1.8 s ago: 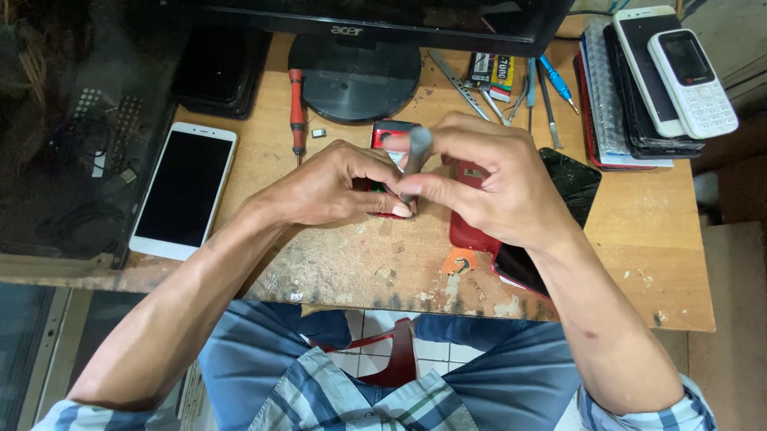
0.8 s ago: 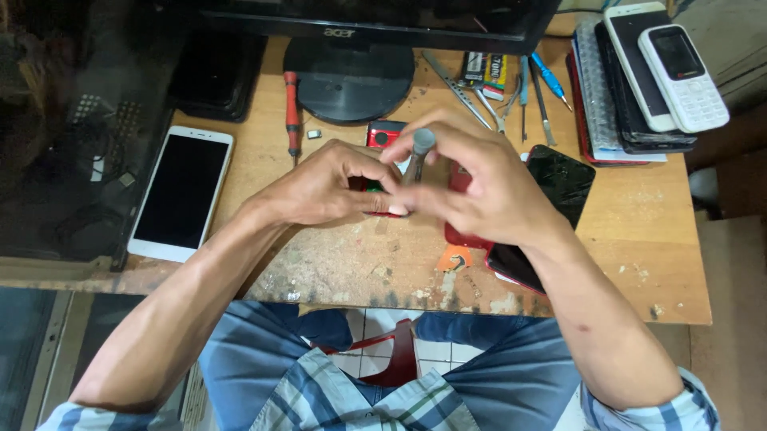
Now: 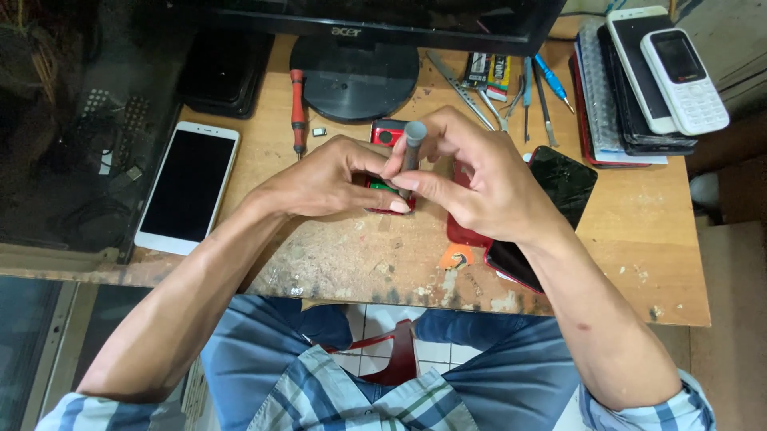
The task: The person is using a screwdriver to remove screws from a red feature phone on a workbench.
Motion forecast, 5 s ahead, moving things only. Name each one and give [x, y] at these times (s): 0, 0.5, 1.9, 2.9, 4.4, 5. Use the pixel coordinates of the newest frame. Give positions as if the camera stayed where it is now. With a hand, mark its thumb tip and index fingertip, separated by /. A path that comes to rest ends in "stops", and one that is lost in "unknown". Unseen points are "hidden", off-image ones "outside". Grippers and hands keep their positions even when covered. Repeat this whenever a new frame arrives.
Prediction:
left hand: [405, 214]/[415, 203] [410, 212]/[416, 205] [402, 202]/[351, 183] [410, 212]/[381, 197] [413, 206]/[433, 187] [411, 207]/[413, 203]
right hand: [396, 184]/[402, 154] [394, 177]/[399, 141] [406, 186]/[396, 150] [408, 184]/[393, 119] [414, 172]/[414, 139] [418, 178]/[397, 143]

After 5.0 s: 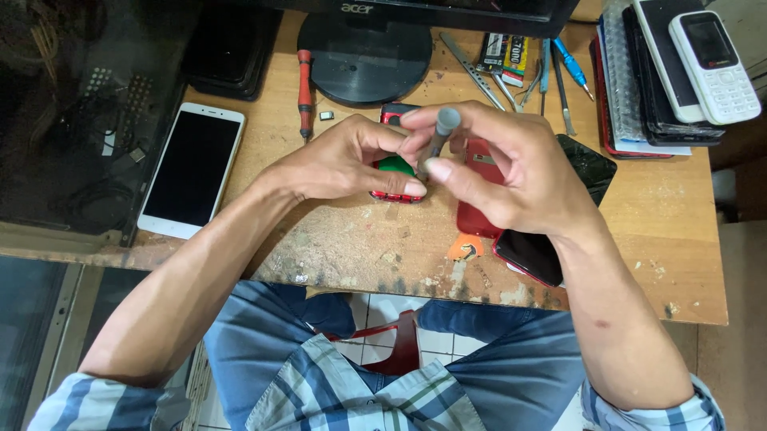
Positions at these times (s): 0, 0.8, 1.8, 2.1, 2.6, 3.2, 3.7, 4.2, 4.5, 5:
grey precision screwdriver: [434, 148] [463, 111] [447, 132] [438, 137] [434, 146] [431, 143] [437, 132] [399, 144] [396, 147] [375, 143]
red feature phone with open back: [400, 154] [401, 152] [402, 149] [400, 149] [400, 148] [402, 149] [400, 148] [395, 151] [392, 150] [384, 150]
red-handled screwdriver: [306, 101] [303, 91] [279, 101] stops
left hand: [421, 195]/[423, 190] [305, 115]/[298, 92] [413, 187]/[435, 167] [415, 190]/[431, 180] [415, 192]/[428, 189] [415, 198]/[435, 186] [405, 187]/[420, 178] [380, 192]/[394, 181] [377, 192]/[395, 182] [371, 193]/[391, 179]
right hand: [430, 163]/[408, 126] [447, 122]/[445, 89] [429, 146]/[425, 118] [420, 150]/[421, 131] [414, 162]/[416, 126] [421, 169]/[416, 94] [424, 146]/[433, 96] [391, 164]/[394, 110] [380, 165]/[399, 144] [369, 166]/[353, 140]

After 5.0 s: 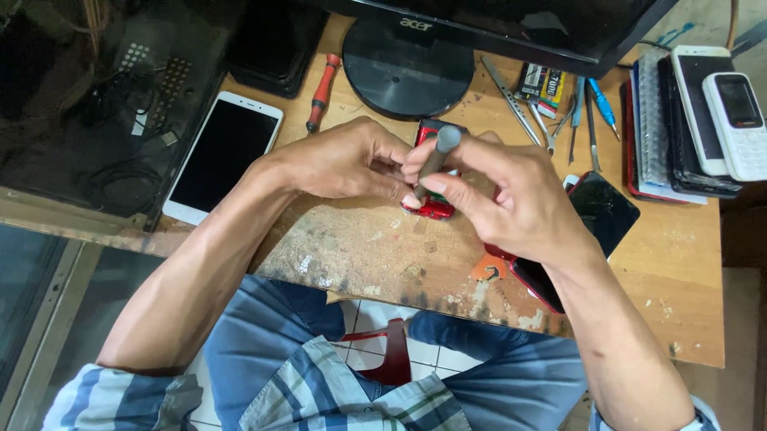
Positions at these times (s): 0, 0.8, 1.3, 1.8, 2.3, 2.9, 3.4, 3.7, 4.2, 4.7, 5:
grey precision screwdriver: [433, 164] [433, 169] [444, 165] [449, 160] [448, 159] [457, 166] [462, 162] [483, 147] [464, 123] [429, 130] [425, 132]
left hand: [413, 210]/[433, 198] [416, 215]/[417, 204] [421, 210]/[443, 202] [423, 205]/[447, 194] [421, 207]/[444, 198] [429, 205]/[450, 201] [431, 204]/[458, 191] [431, 194]/[459, 177] [346, 114]/[371, 95] [351, 133]/[358, 120] [349, 129]/[364, 117]
right hand: [424, 186]/[411, 158] [434, 187]/[421, 156] [444, 184]/[432, 169] [440, 182]/[446, 132] [438, 179]/[441, 128] [428, 179]/[444, 110] [435, 171]/[451, 105] [450, 158]/[476, 86] [450, 131]/[470, 110] [439, 150]/[437, 132] [437, 152]/[431, 136]

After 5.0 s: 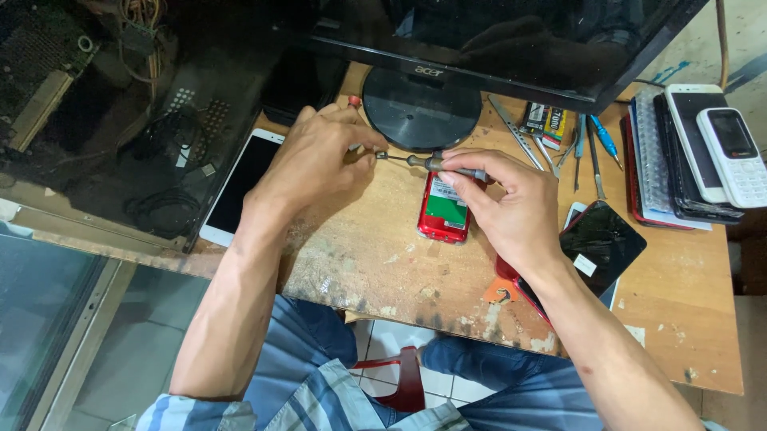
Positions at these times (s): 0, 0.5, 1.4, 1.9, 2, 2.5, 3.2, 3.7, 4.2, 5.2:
grey precision screwdriver: [439, 164] [444, 166] [515, 183] [498, 195] [498, 196] [503, 200] [515, 199] [533, 202] [531, 208] [525, 115]
red feature phone with open back: [447, 199] [447, 199] [459, 199] [454, 199] [455, 199] [455, 199] [457, 199] [458, 199] [457, 199] [446, 215]
left hand: [369, 161]/[383, 150] [379, 158]/[384, 161] [455, 231]/[463, 214] [441, 249]/[466, 229] [444, 247]/[464, 230] [446, 249]/[470, 231] [472, 242]/[464, 231] [450, 251]/[461, 230] [450, 248]/[465, 229] [449, 201]/[457, 153]
right hand: [450, 181]/[444, 168] [456, 183]/[447, 172] [511, 171]/[526, 139] [490, 189]/[498, 159] [490, 192]/[496, 162] [490, 205]/[496, 179] [474, 213]/[484, 159] [501, 197]/[499, 191] [494, 207]/[493, 204] [506, 124]/[524, 99]

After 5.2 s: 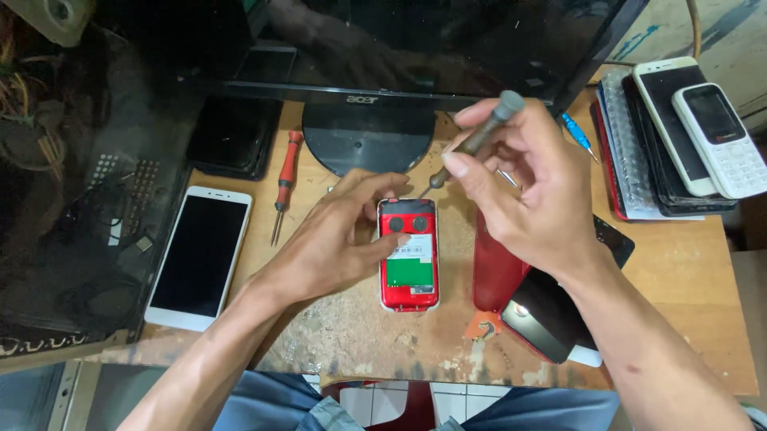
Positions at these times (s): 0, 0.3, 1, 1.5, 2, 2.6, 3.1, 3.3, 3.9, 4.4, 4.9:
grey precision screwdriver: [467, 146] [479, 164] [475, 186] [451, 203] [419, 179] [398, 168] [391, 168] [391, 163] [391, 160] [398, 172] [416, 184]
left hand: [407, 241]/[410, 181] [415, 240]/[420, 178] [415, 244]/[421, 201] [414, 242]/[417, 203] [407, 240]/[404, 179] [391, 204]/[404, 195] [390, 207]/[392, 206] [389, 203]/[391, 205] [390, 203]/[390, 205] [390, 206]/[396, 201] [419, 240]/[384, 215]
right hand: [448, 160]/[464, 127] [458, 172]/[474, 143] [450, 198]/[472, 164] [422, 213]/[443, 186] [409, 202]/[405, 177] [404, 183]/[385, 167] [381, 193]/[386, 147] [383, 179]/[401, 173] [383, 181]/[393, 136] [378, 192]/[376, 177] [408, 202]/[403, 187]

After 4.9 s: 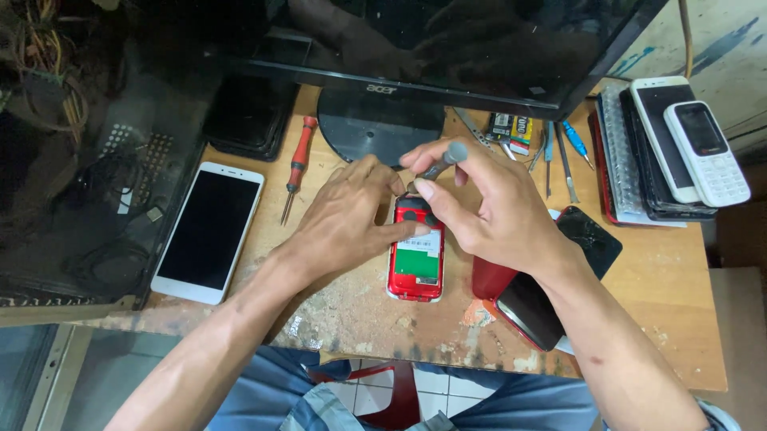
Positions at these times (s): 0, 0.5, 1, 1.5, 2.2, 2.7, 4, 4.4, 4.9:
grey precision screwdriver: [433, 171] [480, 171] [474, 179] [481, 195] [466, 178] [473, 183] [472, 165] [475, 198] [477, 171]
left hand: [426, 228]/[394, 203] [428, 220]/[415, 188] [423, 218]/[408, 192] [422, 219]/[410, 191] [424, 219]/[407, 191] [424, 220]/[410, 190] stops
right hand: [424, 187]/[420, 173] [455, 181]/[462, 165] [440, 196]/[451, 167] [439, 212]/[431, 194] [438, 199]/[464, 139] [440, 191]/[429, 163] [452, 183]/[458, 147] [434, 197]/[424, 180] [448, 196]/[460, 172]

